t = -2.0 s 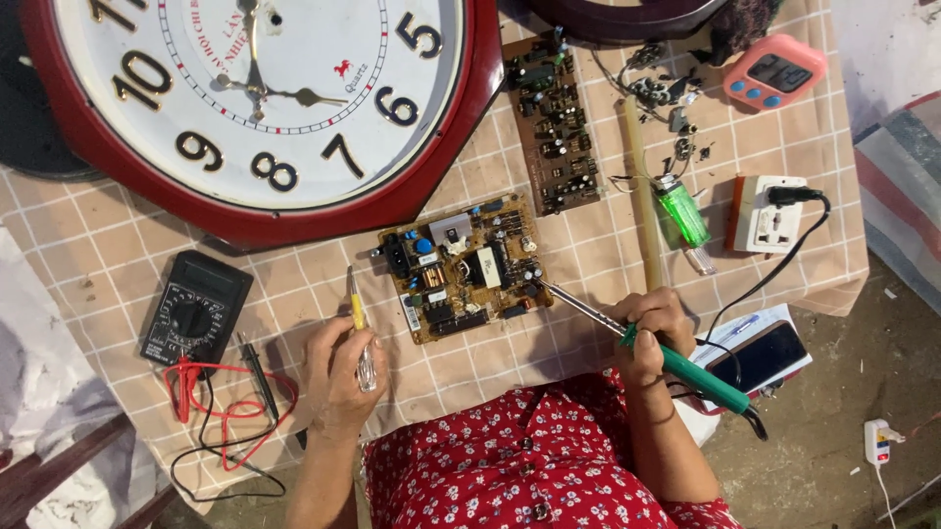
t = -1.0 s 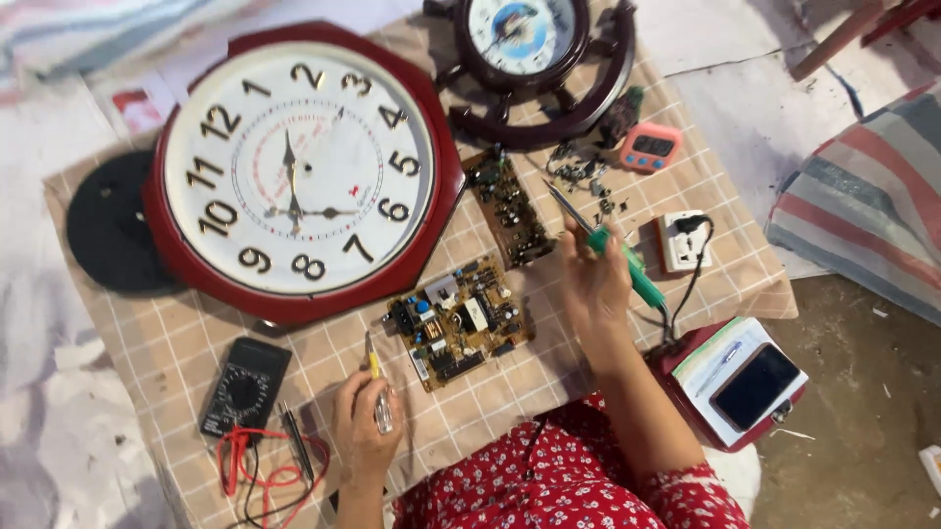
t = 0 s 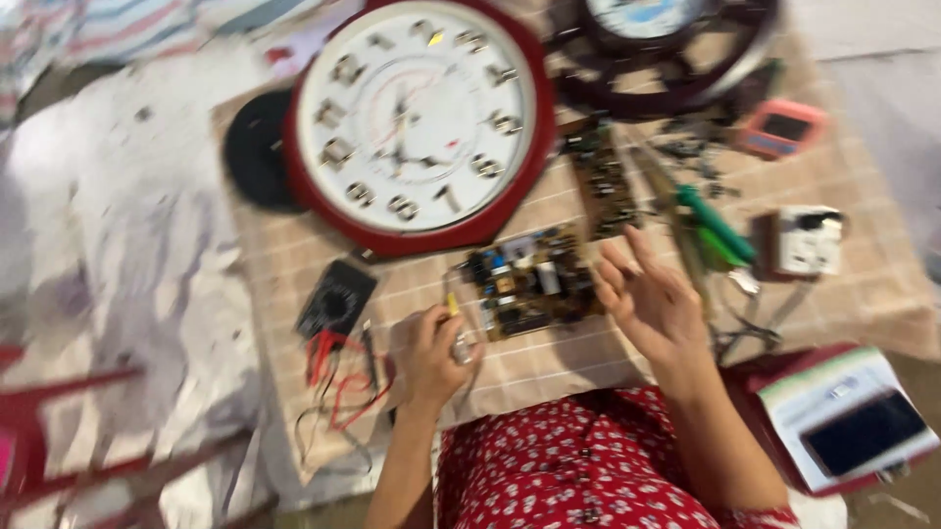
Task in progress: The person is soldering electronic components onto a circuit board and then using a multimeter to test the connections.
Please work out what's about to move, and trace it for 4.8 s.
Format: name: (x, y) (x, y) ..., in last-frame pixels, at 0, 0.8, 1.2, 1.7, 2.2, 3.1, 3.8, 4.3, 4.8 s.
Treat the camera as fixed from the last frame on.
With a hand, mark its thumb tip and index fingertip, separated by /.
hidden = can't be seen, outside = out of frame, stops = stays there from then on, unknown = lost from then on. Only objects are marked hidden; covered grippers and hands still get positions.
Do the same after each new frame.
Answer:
yellow tester screwdriver: (454, 313) (462, 316) (462, 316) (462, 316) (449, 302) (427, 297) stops
black multimeter: (335, 303) (337, 298) (358, 304) stops
red test probe: (316, 360) hidden hidden hidden hidden hidden (369, 383) hidden hidden
black test probe: (369, 357) (369, 357) (369, 357) (369, 357) (369, 357) (369, 357) (408, 379) (417, 356) (412, 342)
left hand: (480, 342)/(461, 319) (347, 328)/(313, 307) (378, 335)/(340, 316) (446, 321)/(431, 306) (453, 320)/(453, 298) (352, 317)/(345, 312) (384, 377)/(365, 366) (361, 305)/(355, 292) (361, 313)/(356, 301)
right hand: (651, 270)/(629, 229) (613, 293)/(606, 276) (612, 301)/(603, 287) (603, 297)/(588, 286) (600, 296)/(584, 287) (547, 329)/(521, 332) (422, 360)/(411, 361) (420, 349)/(413, 348) (435, 349)/(404, 335)

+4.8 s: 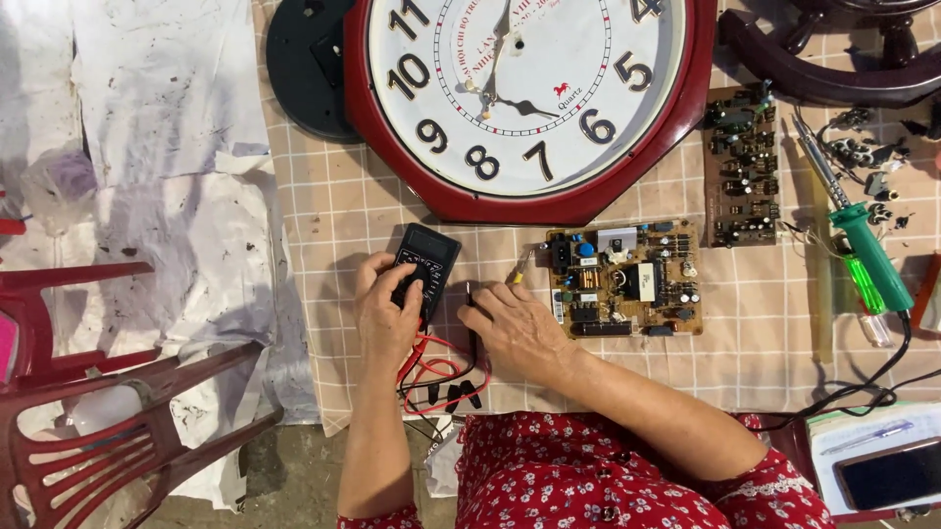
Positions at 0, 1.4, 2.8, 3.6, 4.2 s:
red test probe: hidden (416, 361) (469, 294) (555, 282) (532, 303)
black test probe: (472, 326) (463, 321) (897, 381) (764, 285) (770, 292)
left hand: (417, 282)/(414, 269) (433, 370)/(413, 359) (473, 308)/(481, 283) (546, 294)/(557, 275) (531, 306)/(537, 298)
right hand: (495, 337)/(463, 316) (490, 340)/(474, 341) (826, 355)/(789, 341) (752, 302)/(747, 298) (786, 306)/(768, 307)

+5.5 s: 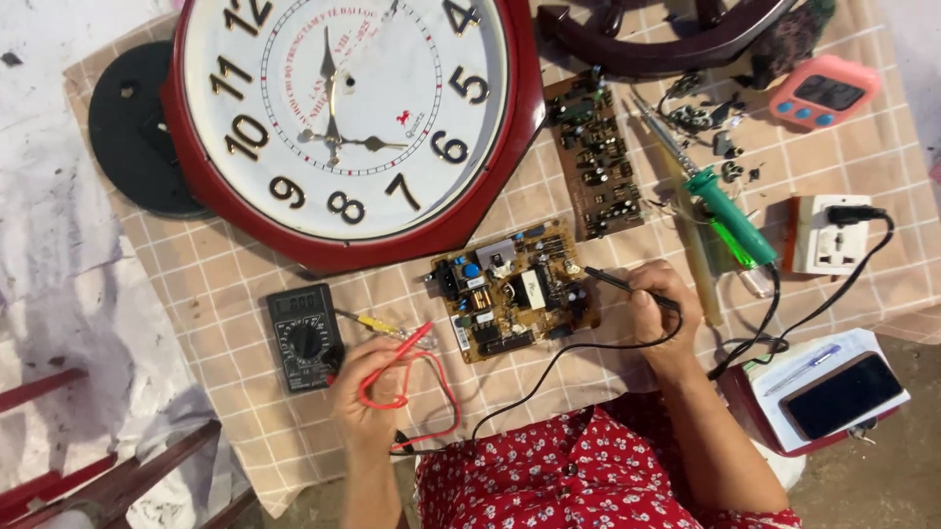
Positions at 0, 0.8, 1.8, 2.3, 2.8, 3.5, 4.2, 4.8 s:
red test probe: (410, 342) (426, 317) (424, 318) hidden hidden (404, 311) (415, 304) (412, 315)
black test probe: (620, 284) (608, 272) (607, 271) (607, 268) (602, 273) (604, 275) (604, 273) (607, 283)
left hand: (398, 372)/(396, 357) (410, 337)/(414, 332) (412, 337)/(418, 334) unknown
right hand: (639, 290)/(633, 289) (616, 276)/(615, 275) (622, 278)/(622, 279) (626, 282)/(626, 276) (620, 282)/(619, 279) (619, 280)/(617, 279) (614, 280)/(612, 277) (627, 287)/(623, 284)

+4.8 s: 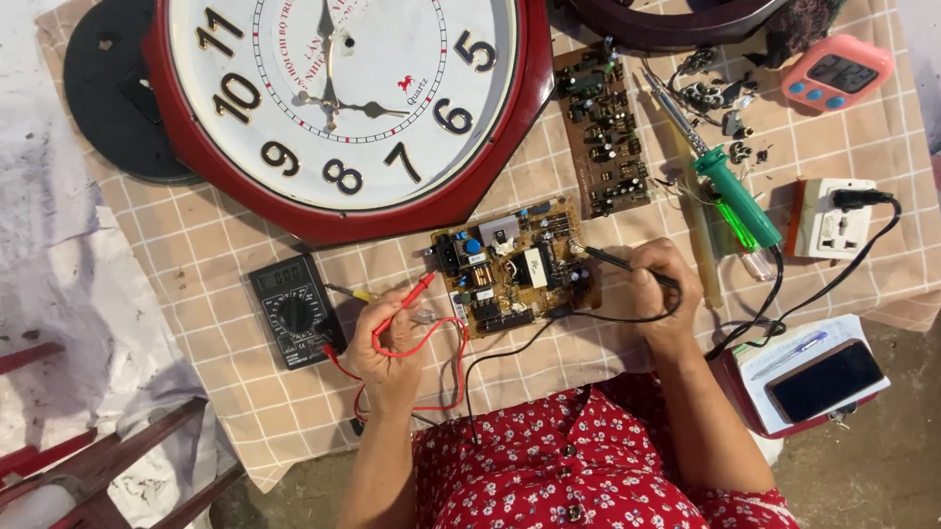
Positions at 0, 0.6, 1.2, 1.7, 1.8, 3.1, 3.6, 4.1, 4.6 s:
red test probe: (416, 291) (434, 300) (441, 299) (439, 298) (440, 297) (445, 294) stops
black test probe: (617, 263) (626, 265) (628, 266) (625, 265) (624, 264) (624, 264) (625, 273) (601, 264) (597, 263)
left hand: (403, 309)/(403, 307) (420, 314)/(420, 313) (428, 318)/(429, 317) (426, 317)/(424, 315) (426, 316)/(424, 317) (433, 314)/(434, 312) stops
right hand: (639, 267)/(633, 265) (652, 261)/(642, 266) (651, 264)/(640, 267) (650, 264)/(640, 268) (650, 262)/(641, 266) (648, 264)/(640, 268) (640, 273)/(631, 275) (613, 273)/(611, 270) (605, 273)/(600, 269)

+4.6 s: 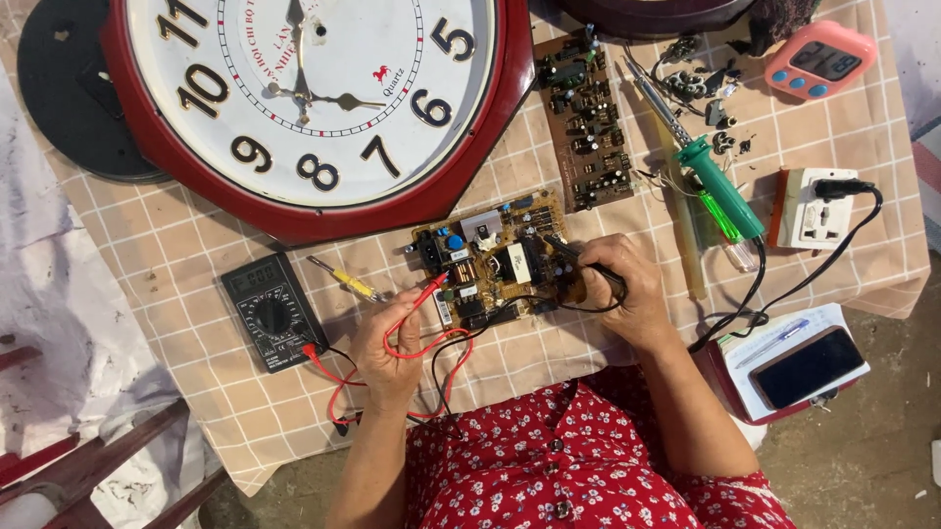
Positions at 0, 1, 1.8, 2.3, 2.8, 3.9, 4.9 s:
red test probe: (428, 292) (427, 313) (430, 307) (431, 307) (431, 304) (426, 313) (432, 318)
black test probe: (578, 257) (608, 289) (602, 293) (602, 292) (603, 290) (608, 294) (609, 299)
left hand: (417, 309)/(416, 307) (413, 330)/(413, 328) (417, 324)/(418, 322) (418, 325)/(420, 326) (417, 322)/(419, 320) (416, 333)/(413, 329) (421, 331)/(418, 330)
right hand: (586, 267)/(581, 263) (624, 295)/(616, 289) (618, 305)/(609, 304) (620, 303)/(612, 300) (620, 304)/(615, 299) (629, 303)/(622, 303) (627, 305)/(619, 306)

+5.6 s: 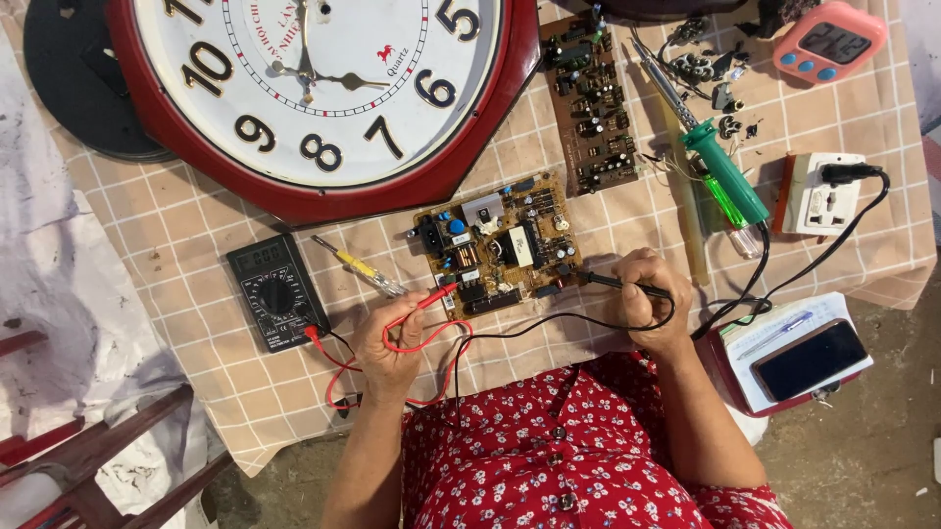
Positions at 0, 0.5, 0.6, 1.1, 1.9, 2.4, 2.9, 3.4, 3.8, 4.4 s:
red test probe: (434, 298) (434, 297) (434, 298) (430, 321) (442, 319) (442, 318) (444, 318) (438, 331) (446, 326) (444, 325)
black test probe: (615, 284) (614, 283) (613, 284) (607, 305) (596, 301) (596, 301) (598, 301) (599, 306) (591, 306) (584, 306)
left hand: (422, 310)/(419, 310) (424, 310)/(422, 308) (424, 309)/(423, 308) (416, 333)/(414, 330) (431, 332)/(429, 330) (430, 329)/(427, 326) (427, 330)/(426, 326) (420, 343)/(420, 342) (427, 340)/(426, 337) (428, 336)/(428, 336)
right hand: (626, 283)/(622, 286) (628, 284)/(621, 287) (628, 284)/(622, 288) (627, 312)/(620, 312) (620, 309)/(613, 309) (619, 310)/(613, 311) (618, 310)/(611, 308) (622, 314)/(614, 313) (610, 313)/(605, 312) (600, 317)/(596, 317)

